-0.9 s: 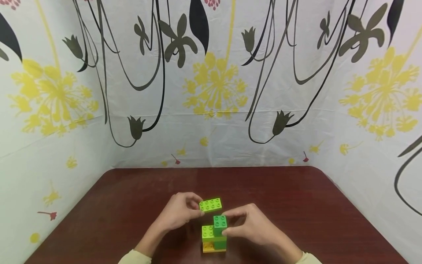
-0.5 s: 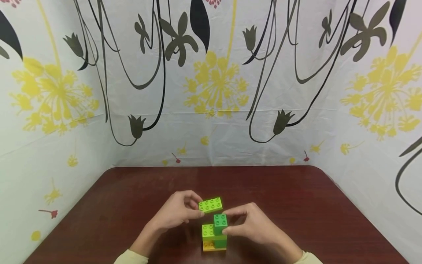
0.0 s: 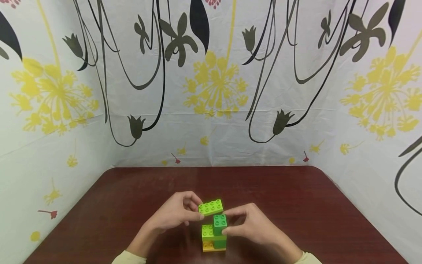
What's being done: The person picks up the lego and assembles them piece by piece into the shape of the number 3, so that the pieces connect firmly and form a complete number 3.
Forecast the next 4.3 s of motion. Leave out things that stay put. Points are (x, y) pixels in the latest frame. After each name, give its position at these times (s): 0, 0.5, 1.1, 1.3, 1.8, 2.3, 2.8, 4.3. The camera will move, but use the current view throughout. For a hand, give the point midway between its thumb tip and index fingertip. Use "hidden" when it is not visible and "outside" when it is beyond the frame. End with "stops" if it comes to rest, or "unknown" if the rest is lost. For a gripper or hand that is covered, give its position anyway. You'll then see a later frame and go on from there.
flat lime green lego plate: (210, 208) (213, 213) (214, 216) stops
left hand: (207, 211) (209, 216) (209, 221) (209, 222) (209, 224) (208, 225) (210, 224) (217, 223)

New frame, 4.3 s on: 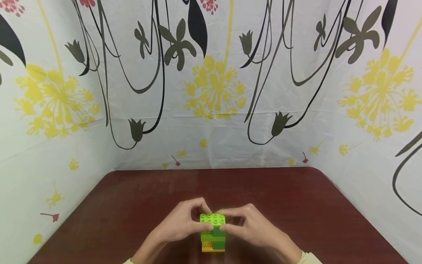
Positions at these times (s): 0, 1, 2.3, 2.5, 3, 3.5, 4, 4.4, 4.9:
flat lime green lego plate: (212, 219) (212, 219) (215, 197) (215, 196) (214, 195) (214, 195) (214, 197) stops
green and yellow lego stack: (214, 238) (213, 238) (217, 222) stops
left hand: (216, 223) (207, 236) (208, 217) (208, 216) (208, 216) (209, 216) (210, 218) stops
right hand: (221, 223) (226, 234) (229, 219) (229, 216) (228, 215) (228, 214) (228, 215) (228, 217) (227, 219)

